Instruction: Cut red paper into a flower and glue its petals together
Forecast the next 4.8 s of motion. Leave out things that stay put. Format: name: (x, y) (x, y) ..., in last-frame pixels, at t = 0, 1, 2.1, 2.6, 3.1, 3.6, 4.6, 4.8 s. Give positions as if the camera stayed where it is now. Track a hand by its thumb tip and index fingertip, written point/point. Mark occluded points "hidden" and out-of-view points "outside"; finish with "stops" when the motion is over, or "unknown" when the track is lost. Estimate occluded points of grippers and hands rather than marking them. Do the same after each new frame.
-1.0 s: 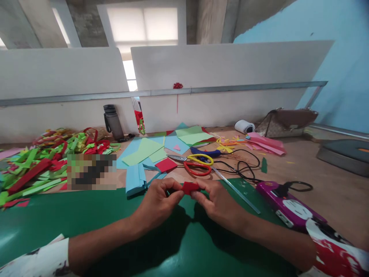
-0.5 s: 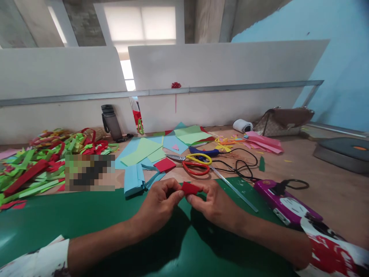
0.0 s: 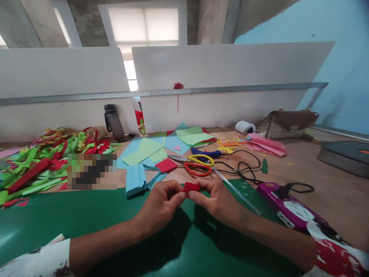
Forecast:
small red paper piece: (191, 187) (191, 196) (187, 188) (177, 180) (176, 175) (165, 159) (170, 162) (170, 163)
scissors with red and yellow handles: (191, 162) (191, 162) (191, 162) (190, 160) (190, 154) (202, 173) (198, 197) (197, 197)
left hand: (187, 192)/(182, 199) (191, 196)/(189, 206) (187, 188)/(186, 197) (180, 181)/(175, 189) (174, 174)/(173, 183) (165, 157)/(165, 164) (171, 162)/(168, 166) (170, 162)/(167, 165)
right hand: (190, 193)/(190, 197) (192, 186)/(195, 195) (191, 184)/(192, 193) (190, 161)/(190, 158) (192, 160)/(192, 151) (207, 171)/(189, 173) (203, 198)/(184, 196) (200, 196)/(185, 196)

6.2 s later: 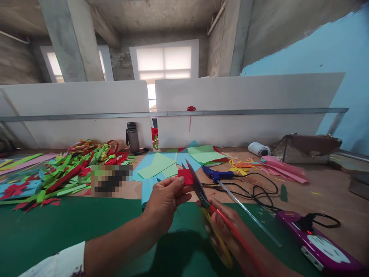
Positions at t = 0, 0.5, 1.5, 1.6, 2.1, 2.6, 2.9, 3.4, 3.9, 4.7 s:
left hand: (186, 176)/(185, 179) (186, 176)/(186, 180) (187, 177)/(186, 182) (187, 177)/(186, 182) (187, 178)/(189, 182) (188, 178)/(189, 182) (188, 178)/(188, 184) (187, 178)/(187, 182) (186, 179)/(187, 183) (185, 181)/(181, 186)
right hand: (212, 207)/(197, 205) (210, 209)/(196, 209) (208, 210)/(200, 213) (208, 209)/(200, 213) (209, 210)/(203, 218) (211, 212)/(200, 212) (210, 211)/(204, 216) (211, 213)/(204, 221) (211, 213)/(204, 219) (213, 217)/(203, 220)

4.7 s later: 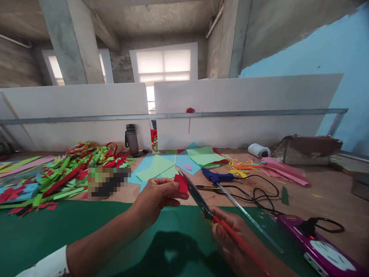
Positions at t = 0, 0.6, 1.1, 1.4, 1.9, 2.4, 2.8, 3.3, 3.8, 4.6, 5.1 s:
small red paper piece: (181, 184) (180, 185) (179, 186) (179, 186) (179, 188) (178, 189) (178, 189) (178, 189) (179, 189) (181, 190) (184, 194)
scissors with red and yellow handles: (212, 218) (214, 221) (215, 223) stops
left hand: (182, 184)/(179, 189) (182, 186)/(176, 191) (181, 188)/(176, 192) (181, 188)/(176, 193) (180, 190)/(175, 194) (179, 190)/(175, 193) (180, 190)/(176, 194) (180, 190)/(176, 194) (179, 189)/(177, 194) (182, 193)/(176, 196) (184, 194)/(180, 200)
right hand: (210, 222)/(201, 226) (213, 226)/(207, 232) (212, 230)/(207, 234) (213, 230)/(207, 235) (215, 233)/(206, 234) (217, 233)/(207, 235) (216, 232)/(204, 233) (213, 232)/(207, 234) (212, 233)/(205, 235) unknown

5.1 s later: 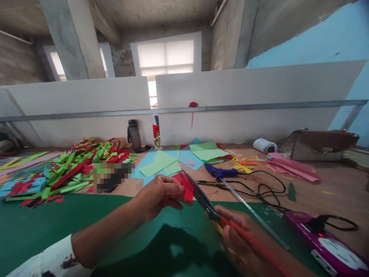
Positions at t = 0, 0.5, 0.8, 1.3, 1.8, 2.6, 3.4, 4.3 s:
small red paper piece: (187, 189) (188, 190) (189, 190) (189, 190) (186, 188) (188, 191) (192, 192) (196, 195)
scissors with red and yellow handles: (219, 220) (219, 221) (219, 221) (219, 220) (213, 189) (203, 184) (205, 192) (205, 188)
left hand: (187, 190)/(183, 195) (189, 191)/(185, 197) (189, 191)/(186, 197) (190, 191)/(189, 196) (187, 186)/(186, 192) (186, 194)/(182, 193) (190, 193)/(187, 197) (194, 196)/(194, 201)
right hand: (219, 225)/(202, 215) (220, 227)/(209, 233) (217, 224)/(213, 235) (217, 224)/(213, 234) (207, 195)/(207, 183) (204, 188)/(205, 179) (206, 197)/(205, 189) (200, 200)/(198, 205)

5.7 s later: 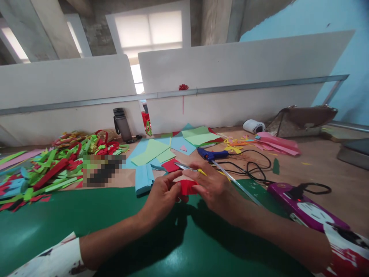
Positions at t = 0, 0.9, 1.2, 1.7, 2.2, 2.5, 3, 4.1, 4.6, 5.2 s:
small red paper piece: (188, 188) (187, 190) (183, 186) (186, 192) (185, 189) (186, 189) (186, 188) (185, 186) (183, 185) (181, 182)
left hand: (186, 181)/(187, 171) (191, 188)/(194, 187) (188, 182)/(189, 179) (190, 188)/(192, 186) (189, 183)/(190, 184) (190, 184)/(191, 184) (191, 184)/(191, 185) (188, 183)/(189, 183) (188, 184)/(186, 180) (184, 181)/(181, 178)
right hand: (196, 182)/(183, 173) (193, 183)/(191, 187) (190, 191)/(187, 179) (191, 178)/(193, 188) (196, 168)/(192, 186) (187, 184)/(189, 189) (189, 184)/(188, 189) (188, 188)/(186, 180) (192, 179)/(192, 171) (193, 172)/(193, 171)

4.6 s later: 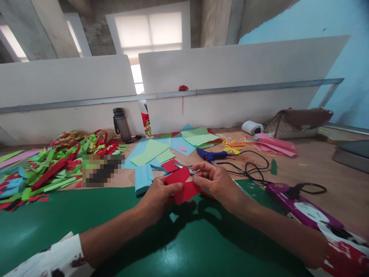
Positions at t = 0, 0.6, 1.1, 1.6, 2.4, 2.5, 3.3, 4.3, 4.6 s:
small red paper piece: (183, 185) (180, 182) (180, 177) (186, 189) (187, 183) (187, 184) (168, 170) (159, 162) (154, 158)
left hand: (188, 184)/(186, 180) (184, 181)/(181, 178) (178, 178)/(179, 178) (179, 189)/(184, 191) (184, 175)/(185, 180) (188, 180)/(186, 183) (169, 169)/(171, 170) (159, 160)/(159, 163) (154, 157)/(155, 159)
right hand: (192, 179)/(192, 171) (193, 172)/(193, 171) (198, 164)/(195, 177) (189, 183)/(188, 170) (192, 181)/(194, 165) (192, 182)/(193, 166) (205, 180)/(204, 175) unknown

